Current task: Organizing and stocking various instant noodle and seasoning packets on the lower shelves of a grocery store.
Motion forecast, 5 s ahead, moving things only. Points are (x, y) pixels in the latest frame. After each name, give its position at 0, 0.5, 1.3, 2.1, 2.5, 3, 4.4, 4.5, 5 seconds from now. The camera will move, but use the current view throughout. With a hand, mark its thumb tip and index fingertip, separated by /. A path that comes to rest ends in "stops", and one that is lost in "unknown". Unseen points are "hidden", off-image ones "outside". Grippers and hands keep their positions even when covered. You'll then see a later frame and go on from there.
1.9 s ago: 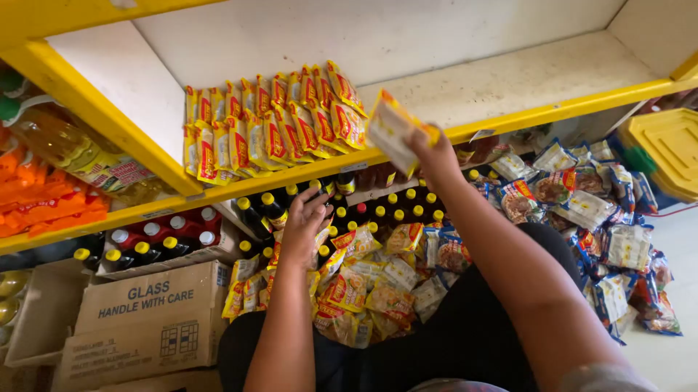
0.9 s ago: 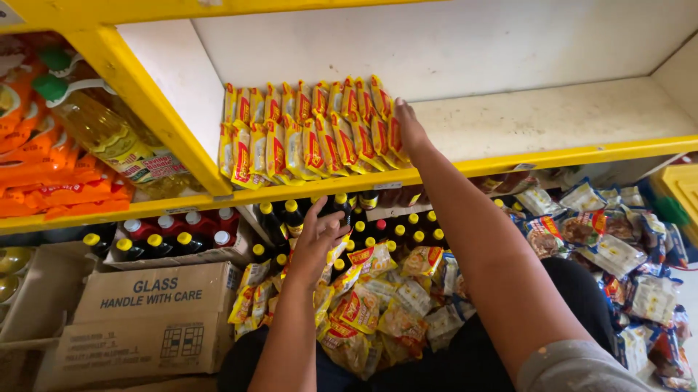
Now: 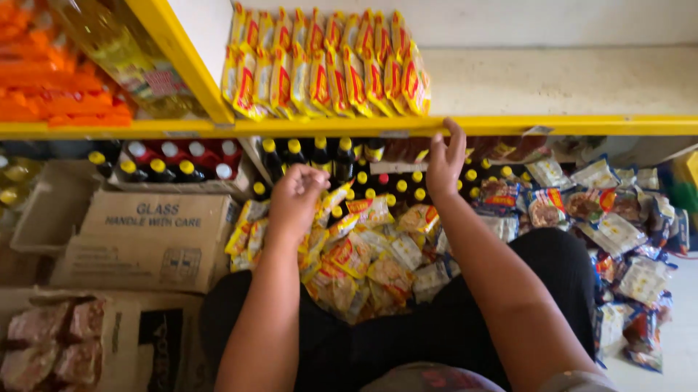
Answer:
yellow instant noodle packet: hidden hidden (374, 253) (382, 203) (379, 203) (366, 208) (394, 206) (395, 205) (406, 192)
left hand: (320, 176)/(321, 177) (312, 214)/(310, 213) (343, 240)/(336, 238) (364, 200)/(365, 189) (352, 181)/(364, 182) (338, 174)/(341, 188) (352, 175)/(354, 183) (354, 173)/(355, 181) (388, 188)/(387, 183)
right hand: (436, 136)/(444, 122) (373, 286)/(372, 269) (390, 275)/(394, 239) (419, 194)/(414, 183) (413, 198)/(414, 201) (389, 217)/(394, 213) (434, 182)/(432, 193) (440, 182)/(441, 196) (449, 172)/(447, 173)

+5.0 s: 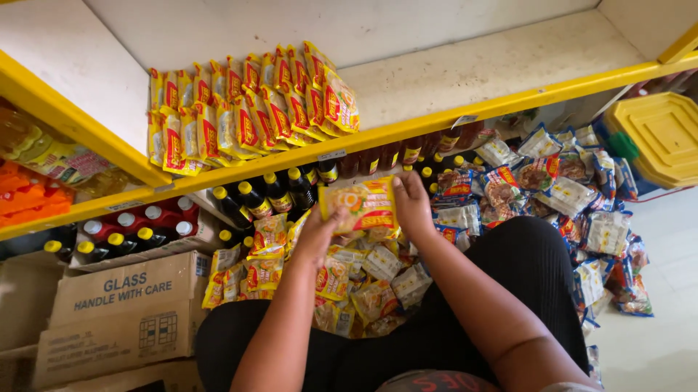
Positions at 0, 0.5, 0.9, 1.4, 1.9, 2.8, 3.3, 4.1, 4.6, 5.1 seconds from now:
yellow instant noodle packet: (360, 207) (359, 201) (348, 139) (354, 56) (355, 68) hidden hidden (336, 68) stops
yellow instant noodle packet: hidden hidden hidden hidden hidden hidden (326, 288) (359, 247) (366, 206) (354, 110)
left hand: (341, 207)/(342, 202) (319, 194)/(333, 186) (337, 166)/(344, 140) (364, 70)/(351, 54) (351, 84)/(347, 63) (318, 215)/(320, 206) (318, 289)/(317, 287) (341, 234)/(336, 225) (358, 216)/(345, 204) (352, 123)/(329, 120)
right hand: (394, 180)/(393, 181) (377, 219)/(374, 192) (360, 165)/(366, 135) (365, 88)/(366, 67) (350, 105)/(352, 81) (365, 170)/(369, 143) (340, 312)/(336, 310) (368, 223)/(368, 217) (381, 183)/(377, 179) (366, 160)/(370, 122)

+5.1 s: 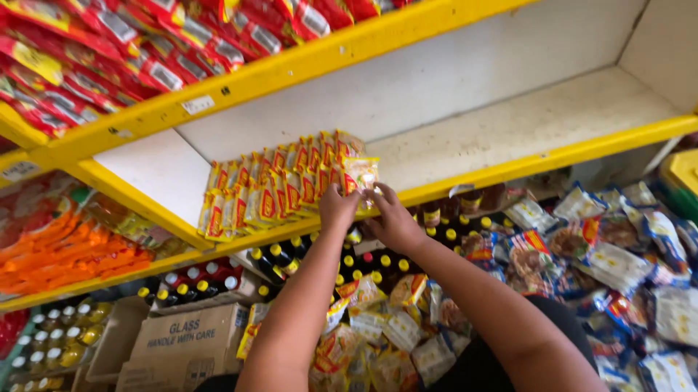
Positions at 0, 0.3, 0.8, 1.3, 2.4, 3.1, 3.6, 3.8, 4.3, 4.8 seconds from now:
yellow instant noodle packet: hidden hidden hidden hidden (358, 376) (350, 289) (354, 212) (362, 182) (364, 130) (364, 134)
left hand: (361, 188)/(344, 187) (361, 179)/(346, 178) (369, 180)/(361, 158) (369, 186)/(359, 168) (342, 360)/(345, 358) (309, 274)/(313, 275) (346, 239)/(339, 223) (352, 206)/(345, 194) (363, 129)/(354, 119) (370, 139)/(366, 123)
right hand: (370, 220)/(369, 188) (375, 213)/(370, 177) (370, 216)/(372, 181) (363, 227)/(369, 191) (365, 366)/(352, 362) (355, 307)/(351, 288) (360, 235)/(357, 221) (373, 203)/(374, 187) (378, 144)/(390, 125) (371, 159)/(374, 137)

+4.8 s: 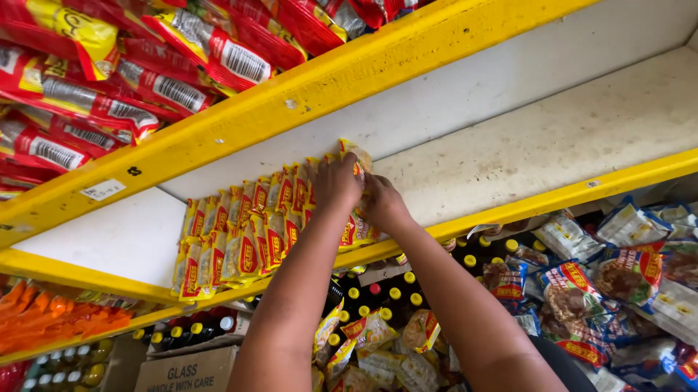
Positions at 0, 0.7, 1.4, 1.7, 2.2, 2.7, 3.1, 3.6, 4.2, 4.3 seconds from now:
yellow instant noodle packet: hidden hidden (413, 340) (410, 338) (316, 371) (305, 348) (312, 328) (346, 222) (374, 208) (377, 208)
left hand: (361, 176)/(354, 157) (350, 197)/(352, 171) (368, 383)/(367, 384) (347, 391)/(345, 386) (273, 372)/(318, 356) (276, 360)/(278, 341) (285, 322)/(290, 308) (331, 202)/(327, 201) (369, 208)/(362, 176) (375, 210)/(371, 181)
right hand: (364, 199)/(366, 172) (371, 195)/(372, 173) (413, 377)/(402, 361) (413, 374)/(410, 364) outside (327, 363)/(332, 347) (336, 342)/(352, 339) (359, 275)/(368, 230) (380, 243)/(378, 229) (377, 244)/(378, 226)

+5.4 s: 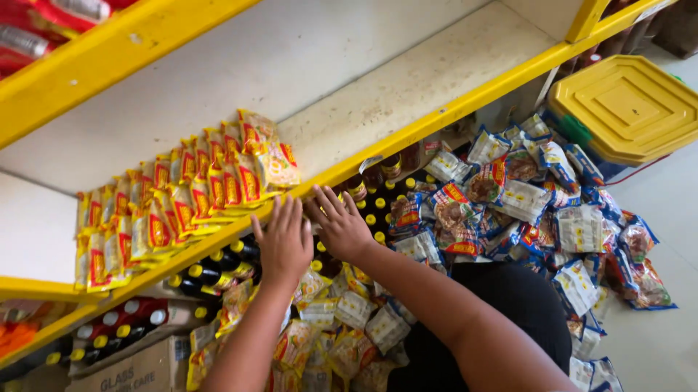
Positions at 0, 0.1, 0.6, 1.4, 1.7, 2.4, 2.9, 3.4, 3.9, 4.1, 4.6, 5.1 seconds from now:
yellow instant noodle packet: hidden hidden hidden (296, 380) (294, 383) (178, 316) (213, 263) (271, 175) (286, 137) (290, 138) (289, 166) (226, 206)
left hand: (307, 224)/(296, 200) (306, 259)/(297, 235) (289, 370)/(282, 366) outside/(301, 388) outside/(292, 390) (179, 305)/(189, 299) (227, 261)/(218, 252) (266, 194)/(253, 190) (284, 167)/(269, 166) (288, 172)/(272, 156) (292, 205)/(286, 170) (277, 386)/(269, 370)
right hand: (318, 229)/(309, 198) (324, 250)/(313, 216) (361, 323)/(354, 313) (344, 388)/(336, 376) (361, 375)/(351, 372) (238, 314)/(242, 308) (254, 224)/(247, 231) (305, 163)/(313, 168) (294, 182)/(294, 157) (294, 190)/(294, 161) (297, 210)/(305, 177) (290, 317)/(270, 296)

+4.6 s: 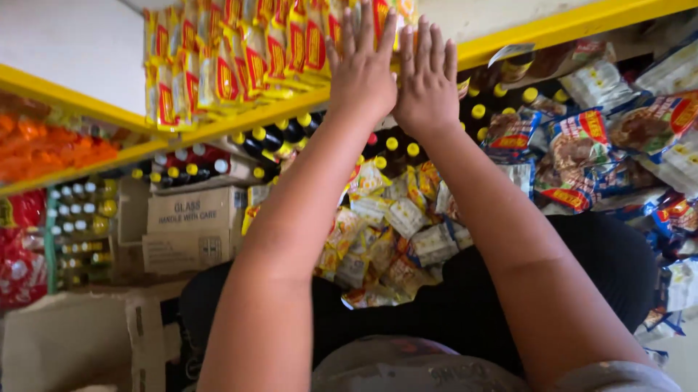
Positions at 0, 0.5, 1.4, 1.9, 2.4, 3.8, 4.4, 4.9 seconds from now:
yellow instant noodle packet: (401, 13) (291, 75) stops
yellow instant noodle packet: hidden hidden (368, 231) (362, 201) (356, 193) (338, 196) (364, 149) (387, 7)
left hand: (386, 72)/(390, 12) (335, 249)/(330, 233) (354, 229)/(351, 226) (368, 225)/(356, 208) (352, 218)/(342, 211) (301, 199)/(309, 202) (335, 156)/(325, 149) (356, 13)/outside
right hand: (392, 79)/(415, 29) (358, 200)/(341, 175) (388, 246)/(379, 228) (371, 195)/(380, 190) (366, 171)/(374, 165) (353, 161)/(355, 167) (366, 86)/(380, 97) outside

